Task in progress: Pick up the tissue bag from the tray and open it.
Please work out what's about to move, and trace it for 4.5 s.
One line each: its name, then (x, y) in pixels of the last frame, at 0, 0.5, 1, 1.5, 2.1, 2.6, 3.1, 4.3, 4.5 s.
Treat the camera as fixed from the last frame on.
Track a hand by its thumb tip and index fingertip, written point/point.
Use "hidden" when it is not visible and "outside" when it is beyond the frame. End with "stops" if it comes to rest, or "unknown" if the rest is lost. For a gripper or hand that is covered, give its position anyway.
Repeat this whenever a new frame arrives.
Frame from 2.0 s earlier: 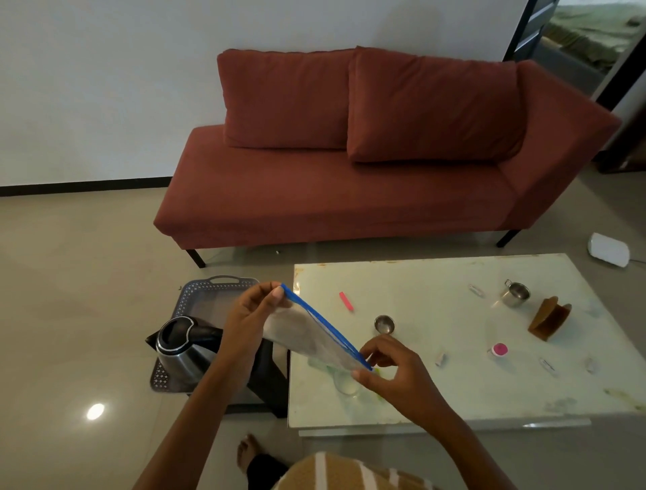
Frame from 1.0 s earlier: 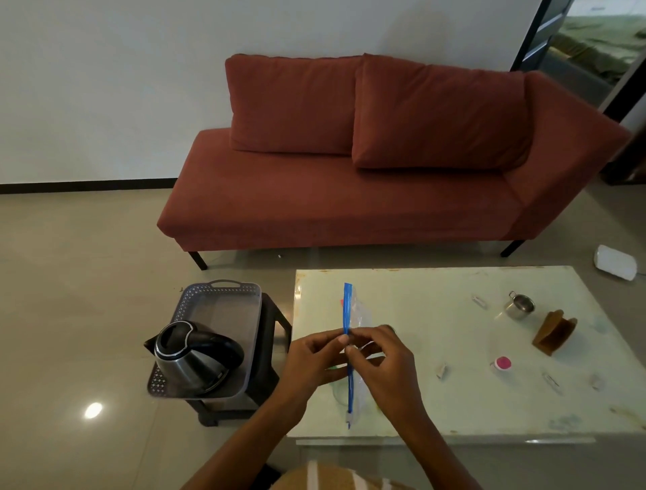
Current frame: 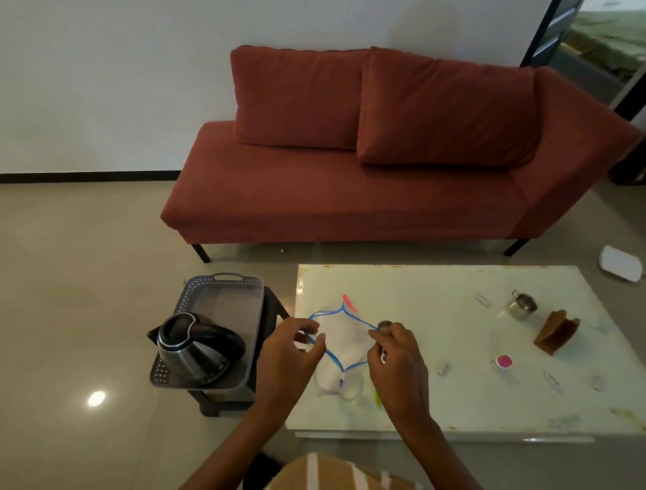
clear zip bag with blue seal: (341, 346) (341, 350) (349, 359) (347, 364) (352, 372) (350, 369) (347, 365) (364, 351) (376, 353)
left hand: (323, 335)/(319, 323) (331, 359)/(341, 329) (348, 356)/(344, 348) (342, 354)/(340, 355) (343, 355)/(346, 357) (341, 353)/(346, 356) (342, 353)/(343, 353) (312, 339)/(310, 335) (327, 350)/(335, 352)
right hand: (372, 351)/(370, 338) (383, 351)/(371, 327) (370, 355)/(363, 333) (365, 355)/(358, 352) (348, 354)/(353, 358) (354, 351)/(356, 355) (355, 356)/(351, 358) unknown

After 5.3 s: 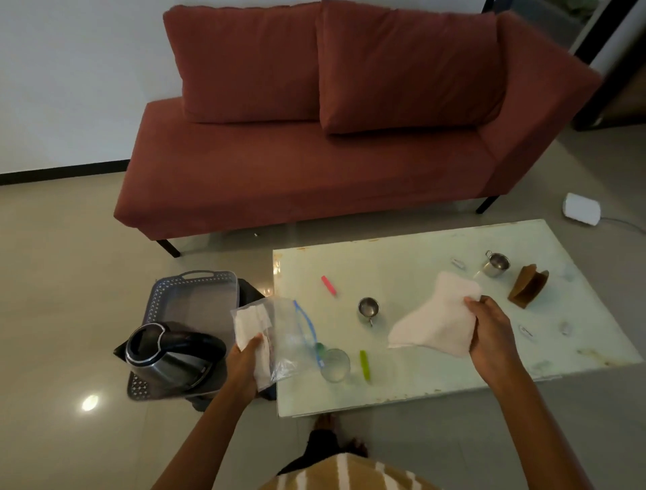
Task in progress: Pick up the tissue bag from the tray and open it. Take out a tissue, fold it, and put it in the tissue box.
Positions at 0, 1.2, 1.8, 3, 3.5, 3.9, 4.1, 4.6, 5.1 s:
clear zip bag with blue seal: (275, 338) (320, 306) stops
white tissue: (440, 316) (390, 297) (474, 305) (475, 311) (471, 302) (468, 303) (467, 306) (459, 299) (447, 299)
left hand: (261, 338)/(261, 336) (319, 285)/(327, 285) (462, 285)/(458, 289) (462, 302)/(462, 291) (481, 306)/(467, 289) (476, 325)/(469, 285) (480, 317)/(480, 282) (452, 267)/(481, 277) (441, 269)/(457, 284)
right hand: (464, 299)/(463, 297) (410, 283)/(410, 283) (516, 287)/(504, 281) (509, 288)/(499, 293) (500, 271)/(491, 270) (482, 291)/(480, 268) (471, 300)/(463, 270) (471, 301)/(459, 278) (460, 286)/(448, 280)

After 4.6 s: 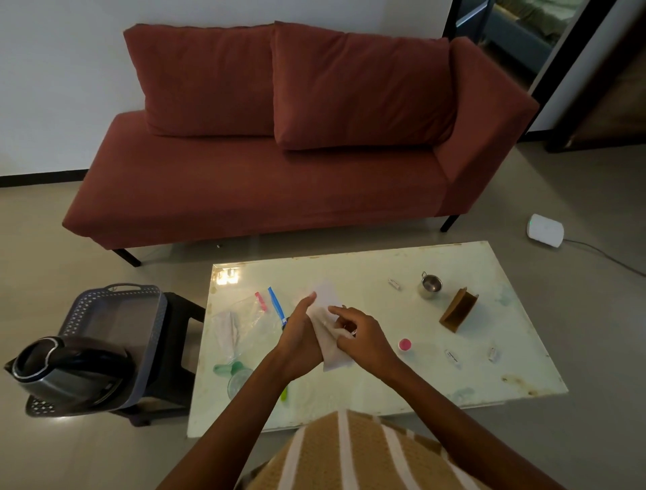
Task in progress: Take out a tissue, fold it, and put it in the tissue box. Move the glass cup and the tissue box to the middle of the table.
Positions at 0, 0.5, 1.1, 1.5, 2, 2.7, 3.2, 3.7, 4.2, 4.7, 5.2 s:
white tissue: (329, 325) (327, 325) (384, 331) (449, 313) (463, 312) (460, 310) (470, 309) stops
clear glass cup: (239, 383) (239, 383) (239, 383) (239, 383) (239, 383) (239, 383) (239, 383) (239, 383) (283, 363) (343, 287) (346, 273)
left hand: (316, 293)/(345, 305) (314, 295)/(339, 309) (370, 319)/(366, 312) (437, 311)/(433, 310) (449, 312)/(452, 315) (447, 314)/(453, 313) (336, 340)/(341, 330) (267, 381)/(239, 367) (295, 365)/(278, 341) (355, 297)/(347, 275) (359, 278)/(347, 258)
right hand: (334, 328)/(330, 304) (327, 313)/(324, 305) (392, 316)/(389, 313) (468, 298)/(463, 303) (479, 294)/(481, 297) (474, 296)/(479, 298) (356, 335)/(353, 331) (302, 372)/(294, 368) (322, 354)/(316, 350) (395, 309)/(390, 306) (439, 299)/(451, 290)

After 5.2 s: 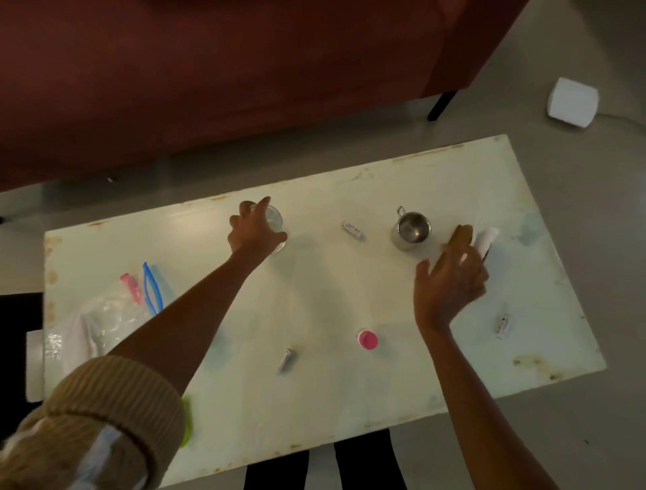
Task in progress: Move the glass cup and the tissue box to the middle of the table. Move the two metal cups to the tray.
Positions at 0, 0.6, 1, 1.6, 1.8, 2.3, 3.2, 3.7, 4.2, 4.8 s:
white tissue: (485, 243) (487, 244) (347, 190) (310, 204) (309, 205) (312, 216) stops
wooden tissue holder: (462, 249) (465, 248) (335, 206) (306, 217) stops
small metal cup: (179, 334) (179, 334) (179, 334) (179, 334) (179, 334) (179, 334) (179, 334) (223, 322) (271, 289) (274, 305)
small metal cup: (412, 229) (412, 229) (412, 229) (412, 229) (412, 229) (412, 229) (412, 229) (412, 229) (409, 226) (377, 265)
left hand: (288, 233)/(265, 199) (275, 235)/(241, 213) (272, 237)/(237, 212) (271, 233)/(237, 210) (272, 236)/(239, 212) (197, 326)/(184, 302) (187, 368)/(170, 322) (237, 339)/(209, 308) (291, 303)/(254, 277) (298, 325)/(258, 290)
right hand: (426, 264)/(448, 245) (453, 255)/(480, 264) (328, 214)/(352, 211) (298, 227)/(323, 220) (294, 224)/(331, 215) (293, 304)/(303, 279) (280, 351)/(280, 331) (319, 335)/(317, 316) (394, 239)/(419, 212) (366, 280)/(373, 249)

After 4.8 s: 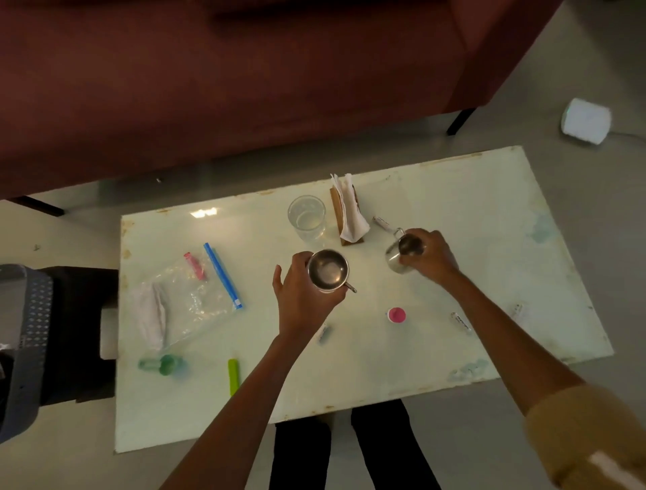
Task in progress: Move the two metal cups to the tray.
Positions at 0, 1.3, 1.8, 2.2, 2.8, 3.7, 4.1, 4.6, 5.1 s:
small metal cup: (328, 270) outside outside outside outside outside outside outside (14, 323)
small metal cup: (406, 251) outside outside outside outside (2, 288) (8, 280) (9, 286) (9, 286)
left hand: (347, 286)/(315, 258) outside outside outside outside outside outside outside outside
right hand: (398, 260)/(404, 235) outside outside outside outside outside (5, 317)/(2, 288) outside outside/(23, 317)

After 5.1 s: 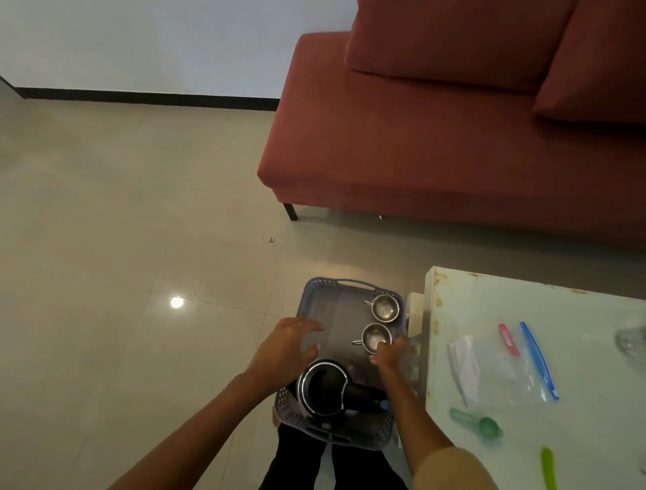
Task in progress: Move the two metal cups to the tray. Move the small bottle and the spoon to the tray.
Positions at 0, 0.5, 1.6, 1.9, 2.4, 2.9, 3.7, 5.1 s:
small bottle with pink cap: outside outside outside outside outside outside outside (420, 466)
left hand: (318, 339)/(325, 318) (314, 343)/(322, 326) (323, 356)/(333, 345) (324, 380)/(337, 372) (372, 487)/outside outside outside (450, 484)/(441, 470)
right hand: (380, 347)/(392, 339) (383, 347)/(395, 349) (385, 345)/(381, 343) (408, 361)/(405, 366) (442, 481)/(434, 475) outside outside (492, 451)/(481, 431)

